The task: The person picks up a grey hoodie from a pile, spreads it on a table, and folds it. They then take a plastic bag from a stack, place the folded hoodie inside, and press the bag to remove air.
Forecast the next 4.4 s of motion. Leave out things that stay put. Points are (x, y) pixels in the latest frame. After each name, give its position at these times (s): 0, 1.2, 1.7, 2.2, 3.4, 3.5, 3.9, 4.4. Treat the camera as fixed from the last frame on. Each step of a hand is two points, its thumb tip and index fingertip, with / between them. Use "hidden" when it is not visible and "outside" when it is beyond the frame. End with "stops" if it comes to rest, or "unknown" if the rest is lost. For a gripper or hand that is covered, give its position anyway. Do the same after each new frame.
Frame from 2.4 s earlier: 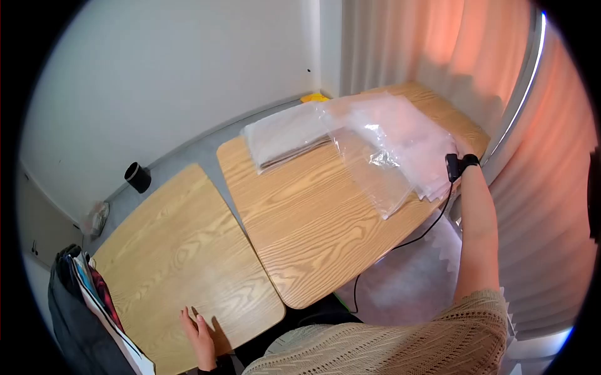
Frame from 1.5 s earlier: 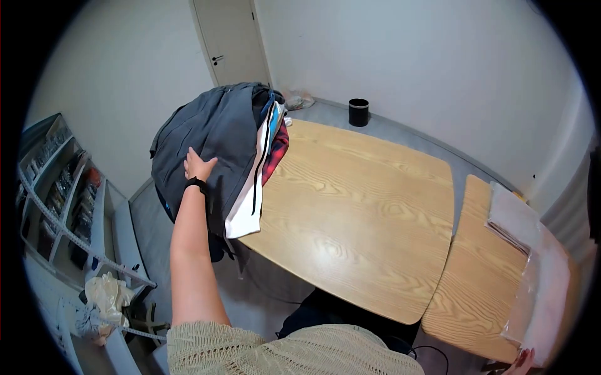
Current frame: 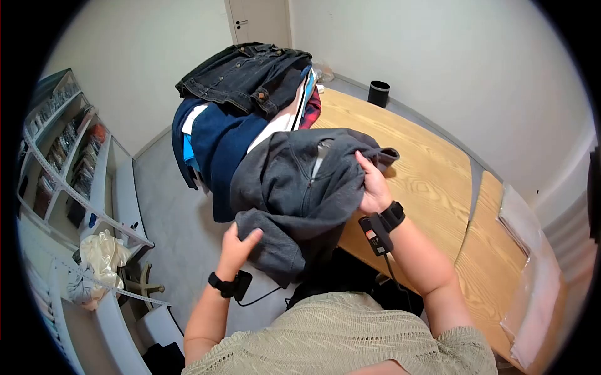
grey hoodie: (300, 192) (456, 122) (469, 173) (401, 211) (426, 197) (428, 200) (424, 202) (419, 210)
left hand: (262, 230)/(256, 219) (178, 50)/(168, 18) (322, 52)/(333, 32) (332, 149)/(334, 143) (323, 149)/(326, 128) (323, 148)/(326, 128) (322, 141)/(319, 120) (335, 152)/(341, 126)

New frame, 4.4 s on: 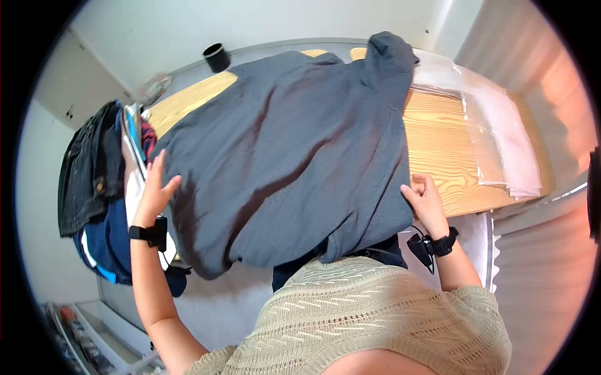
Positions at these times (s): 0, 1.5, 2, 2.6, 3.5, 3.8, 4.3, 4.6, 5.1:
grey hoodie: (291, 159) (280, 168) (282, 155) (281, 165) (293, 168) (289, 163) (294, 163) (275, 150) (295, 151)
left hand: (177, 177)/(163, 149) (152, 173)/(159, 180) (135, 131)/(139, 131) (171, 259)/(177, 263) (184, 295)/(184, 281) (151, 299)/(155, 283) (174, 305)/(177, 297) (158, 252)/(163, 240) (228, 264)/(225, 233)
right hand: (403, 186)/(410, 175) (449, 181)/(452, 178) (450, 183)/(449, 182) (450, 180)/(452, 178) (465, 203)/(459, 186) (508, 156)/(495, 145) (505, 146)/(490, 140) (415, 77)/(400, 77) (403, 118)/(406, 118)

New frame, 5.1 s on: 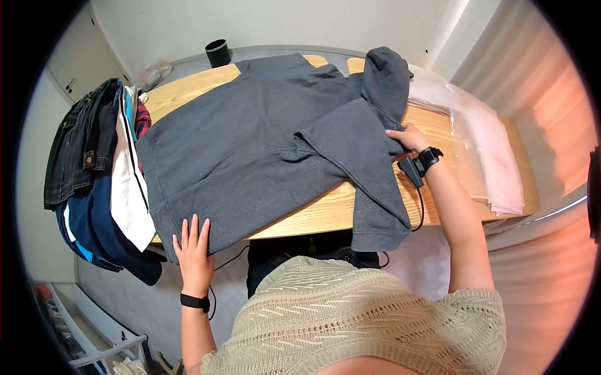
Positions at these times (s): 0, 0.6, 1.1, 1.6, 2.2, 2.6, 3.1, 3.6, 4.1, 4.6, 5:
grey hoodie: (282, 150) (284, 159) (282, 157) (290, 166) (291, 163) (303, 154) (318, 157) (324, 153) (309, 165) (275, 160) (277, 160)
left hand: (205, 251)/(205, 219) (171, 246)/(180, 212) (174, 243)/(183, 210) (175, 241)/(185, 208) (176, 239)/(184, 209) (168, 220)/(184, 186) (358, 111)/(380, 101) (330, 57)/(324, 53) (308, 56)/(321, 39) (131, 193)/(131, 180) (160, 190)/(155, 186)
right hand: (390, 127)/(393, 128) (417, 162)/(425, 163) (424, 95)/(421, 97) (425, 228)/(427, 229) (416, 75)/(399, 61) (428, 177)/(422, 170) (423, 189)/(416, 184) (426, 189)/(419, 185) (411, 184)/(419, 185) (419, 179)/(425, 176) (374, 136)/(391, 129)

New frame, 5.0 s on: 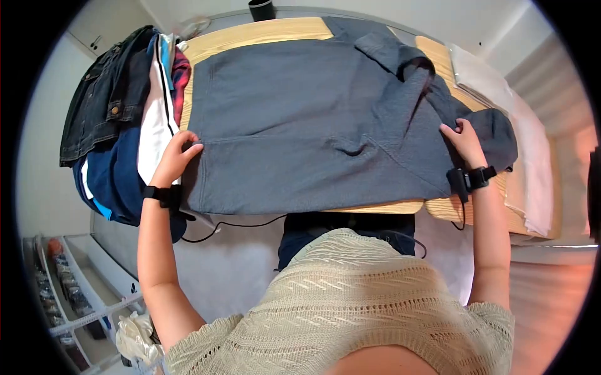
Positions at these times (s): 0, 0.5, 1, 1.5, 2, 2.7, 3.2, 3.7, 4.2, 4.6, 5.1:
grey hoodie: (338, 127) (334, 124) (338, 125) (344, 118) (358, 121) (380, 116) (398, 125) (354, 126) (333, 126) (324, 125) (320, 128)
left hand: (199, 145)/(194, 140) (197, 136)/(193, 137) (197, 136)/(194, 135) (336, 132)/(340, 119) (343, 124)/(337, 117) (408, 60)/(421, 51) (277, 7)/outside (195, 171)/(204, 151) (159, 123)/(167, 106) (176, 182)/(181, 168) (189, 204)/(196, 183)
right hand: (442, 123)/(457, 120) (440, 120)/(447, 122) (451, 123)/(450, 127) (472, 180)/(472, 182) (471, 186)/(476, 184) (466, 188)/(476, 178) (463, 192)/(473, 190) stops

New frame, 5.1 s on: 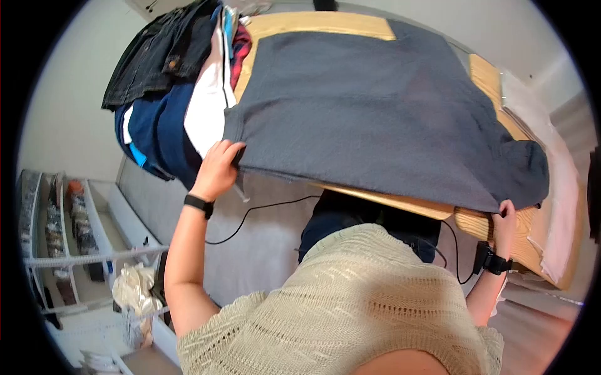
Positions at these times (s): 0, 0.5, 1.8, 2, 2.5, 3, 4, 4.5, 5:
grey hoodie: (371, 117) (412, 102) (374, 113) (371, 138) (377, 144) (373, 147) (394, 140) (399, 139) (407, 135)
left hand: (229, 162)/(242, 144) (159, 22)/(175, 3) (252, 38)/(255, 29) (237, 78)/(250, 71) (244, 64)/(264, 51) (251, 63)/(269, 55) (341, 144)/(365, 130) (312, 175)/(327, 178) (330, 310)/(305, 325)

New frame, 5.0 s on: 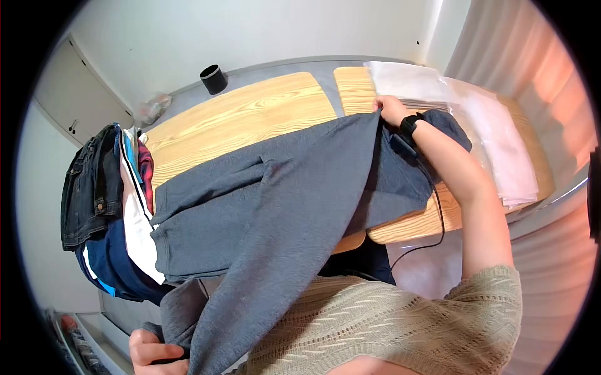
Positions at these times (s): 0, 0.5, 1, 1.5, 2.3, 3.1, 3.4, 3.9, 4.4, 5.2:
grey hoodie: (291, 192) (293, 194) (282, 198) (280, 196) (273, 201) (309, 196) (308, 195) (292, 199) stops
left hand: (221, 365)/outside outside (96, 239)/(79, 211) (150, 193)/(151, 197) (157, 201)/(153, 203) (186, 214)/(187, 198) (186, 214)/(186, 198) unknown
right hand: (380, 113)/(370, 108) (382, 113)/(371, 113) (382, 113)/(377, 115) (372, 114)/(377, 116) (372, 115)/(382, 116) (464, 122)/(471, 124) (453, 136)/(460, 138) (371, 238)/(357, 220) (325, 196)/(329, 154) (323, 228)/(315, 185)

